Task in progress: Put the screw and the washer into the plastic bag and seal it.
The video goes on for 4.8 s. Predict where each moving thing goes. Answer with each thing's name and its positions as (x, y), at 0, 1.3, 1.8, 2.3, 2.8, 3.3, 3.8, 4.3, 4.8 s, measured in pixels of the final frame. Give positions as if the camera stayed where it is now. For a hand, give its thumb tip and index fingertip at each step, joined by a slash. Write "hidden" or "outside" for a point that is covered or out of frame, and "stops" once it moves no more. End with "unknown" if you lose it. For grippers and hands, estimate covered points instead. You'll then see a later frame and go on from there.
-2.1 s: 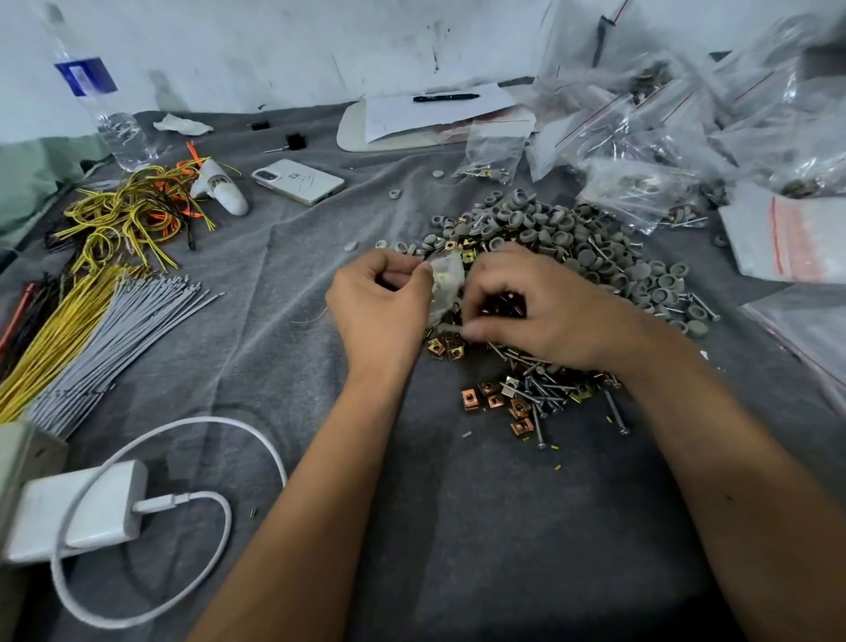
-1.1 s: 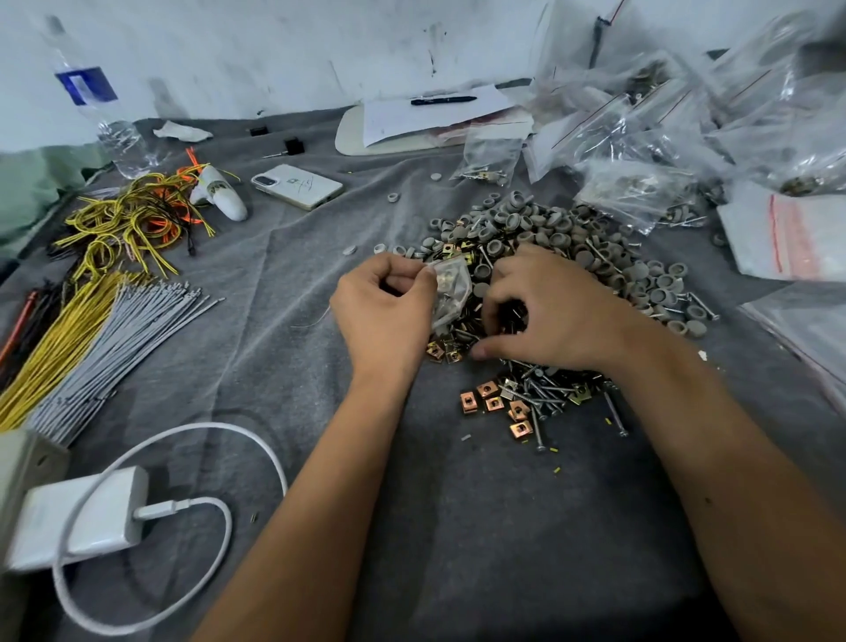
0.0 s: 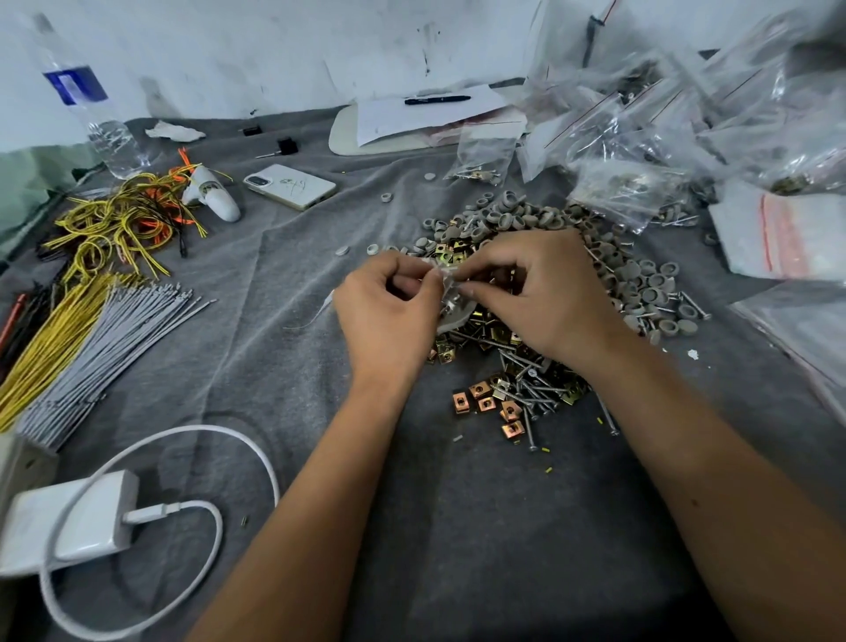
clear zip plastic bag: (452, 299) (439, 287) (454, 297) (440, 286) (449, 293) (420, 275) (422, 280) (446, 287) (447, 286)
left hand: (434, 271)/(440, 272) (413, 264)/(418, 268) (436, 269)/(439, 274) (411, 264)/(416, 266) (426, 265)/(429, 269) (386, 255)/(392, 261) (389, 257)/(395, 262) (418, 262)/(424, 265) (417, 261)/(422, 265)
right hand: (461, 289)/(455, 272) (466, 278)/(470, 279) (463, 289)/(467, 276) (463, 355)/(479, 341) (456, 282)/(454, 277) (463, 297)/(466, 284) (457, 302)/(452, 292) (478, 253)/(472, 236) (516, 303)/(519, 291)

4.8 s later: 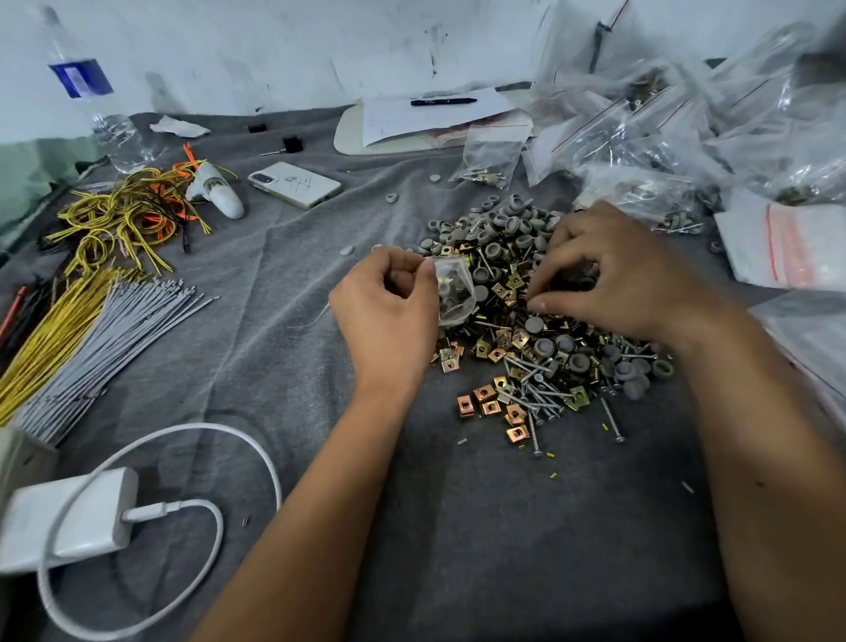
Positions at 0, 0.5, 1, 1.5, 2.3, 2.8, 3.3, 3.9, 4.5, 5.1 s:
clear zip plastic bag: (453, 289) (455, 291) (466, 298) (472, 300) (476, 300) (479, 301) (475, 298) (477, 301) (466, 297) (449, 286)
left hand: (424, 262)/(429, 267) (428, 263)/(431, 268) (443, 268)/(447, 272) (447, 271)/(453, 275) (451, 269)/(454, 275) (454, 272)/(459, 277) (449, 269)/(455, 271) (453, 270)/(456, 274) (438, 267)/(441, 270) (418, 263)/(424, 265)
right hand: (522, 307)/(526, 294) (507, 311)/(517, 300) (490, 270)/(491, 260) (537, 382)/(535, 363) (516, 293)/(515, 287) (510, 318)/(506, 311) (499, 292)/(495, 283) (545, 341)/(548, 336) (482, 300)/(480, 291) (493, 357)/(487, 350)

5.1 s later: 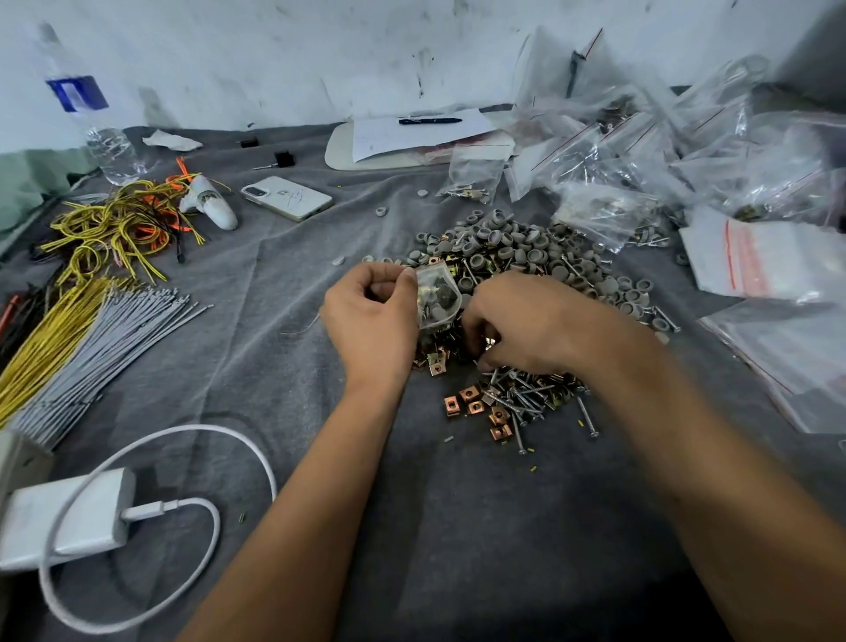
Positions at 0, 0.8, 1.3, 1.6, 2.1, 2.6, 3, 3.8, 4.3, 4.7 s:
clear zip plastic bag: (436, 294) (437, 294) (434, 293) (437, 294) (454, 307) (446, 308) (453, 306) (432, 277) (445, 292) (447, 293)
left hand: (407, 273)/(413, 274) (407, 271)/(414, 275) (401, 270)/(409, 273) (407, 273)/(412, 278) (445, 300)/(450, 302) (462, 312)/(447, 314) (425, 292)/(439, 289) (399, 274)/(413, 258) (415, 283)/(429, 267) (415, 285)/(427, 269)
right hand: (478, 361)/(472, 354) (463, 347)/(450, 334) (457, 335)/(452, 331) (471, 300)/(465, 301) (469, 292)/(463, 287) (469, 304)/(467, 304) (472, 297)/(470, 293) (475, 355)/(470, 337) (460, 365)/(456, 341) (457, 361)/(464, 344)

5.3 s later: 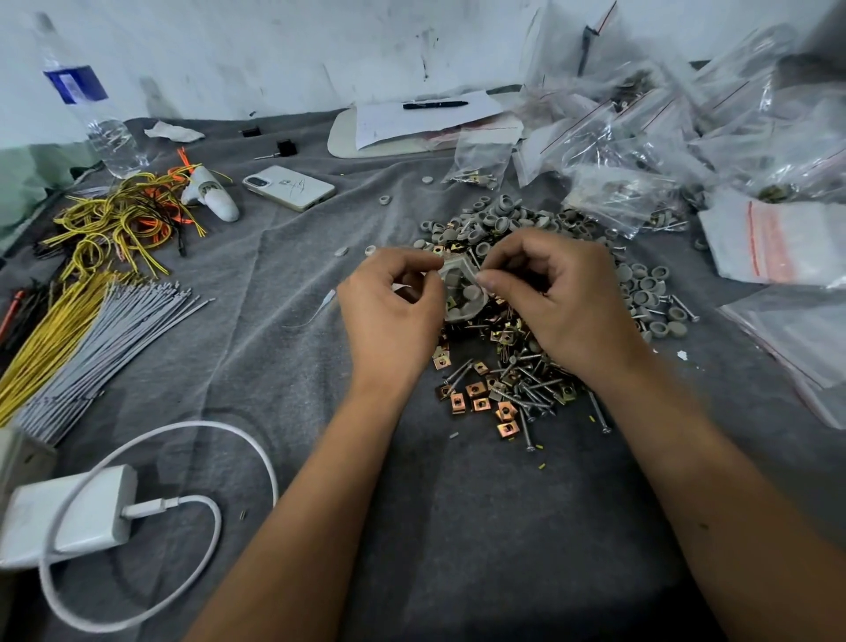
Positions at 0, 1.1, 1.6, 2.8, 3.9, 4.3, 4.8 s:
clear zip plastic bag: (460, 289) (463, 297) (455, 298) (454, 302) (459, 297) (452, 288) (423, 266)
left hand: (429, 277)/(441, 259) (439, 282)/(454, 270) (469, 304)/(470, 292) (454, 281)/(444, 264) (442, 292)/(438, 305) (430, 261)/(430, 288) (391, 241)/(398, 275)
right hand: (478, 277)/(484, 269) (479, 289)/(477, 287) (478, 296)/(474, 286) (476, 307)/(466, 296) (485, 289)/(487, 284) (473, 295)/(483, 286) (467, 371)/(476, 355)

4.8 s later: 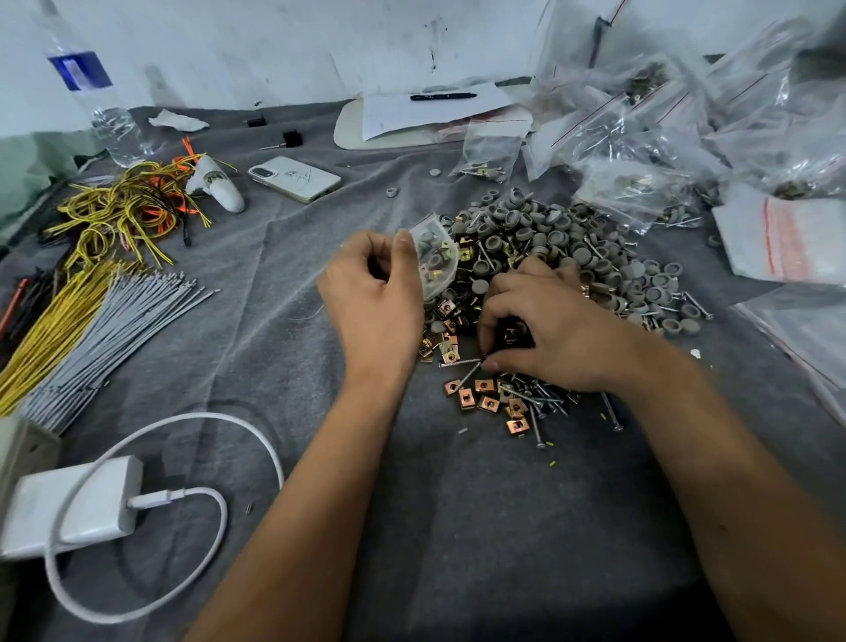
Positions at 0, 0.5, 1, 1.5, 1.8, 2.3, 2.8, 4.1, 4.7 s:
clear zip plastic bag: (434, 258) (468, 284) (472, 288) (457, 271) (498, 269) (502, 269) (480, 298) (489, 324) (488, 328)
left hand: (401, 233)/(409, 267) (451, 249)/(449, 285) (464, 252)/(460, 285) (375, 210)/(469, 234) (475, 269)/(489, 282) (461, 259)/(479, 292) (403, 220)/(414, 250) (472, 279)/(469, 280) (462, 260)/(462, 262)
right hand: (475, 366)/(486, 350) (479, 285)/(473, 263) (482, 289)/(467, 247) (463, 249)/(477, 223) (504, 181)/(513, 196) (503, 240)/(508, 255) (479, 280)/(486, 288) (488, 261)/(490, 267) (476, 291)/(471, 286)

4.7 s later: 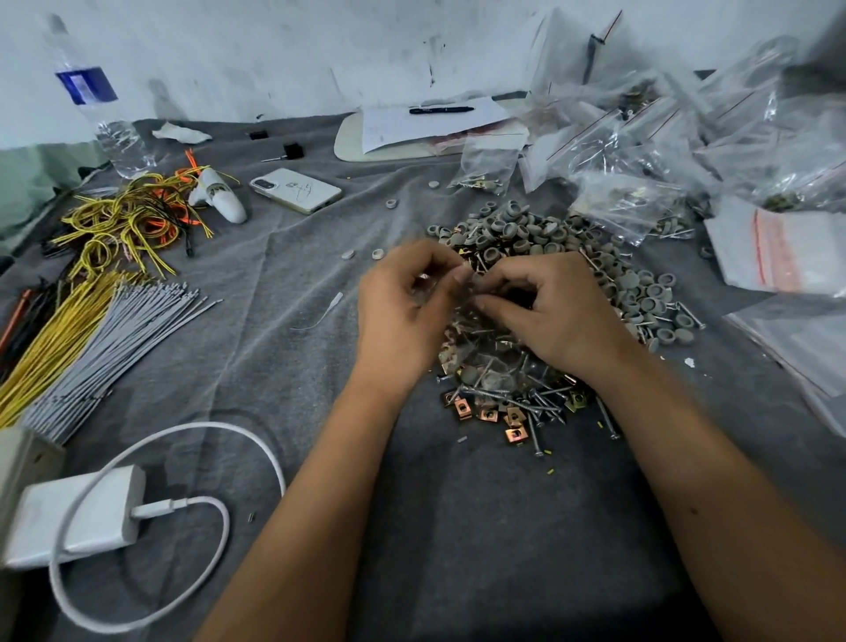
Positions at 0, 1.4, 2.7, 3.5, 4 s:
clear zip plastic bag: (486, 338) (489, 338) (502, 321) (496, 342) (497, 321)
left hand: (461, 272)/(461, 274) (472, 288)/(467, 290) (446, 274)/(441, 275) (471, 299)/(471, 298) (478, 273)/(481, 264)
right hand: (474, 302)/(470, 297) (485, 276)/(487, 274) (521, 241)/(517, 245) (479, 279)/(481, 278) (517, 234)/(491, 247)

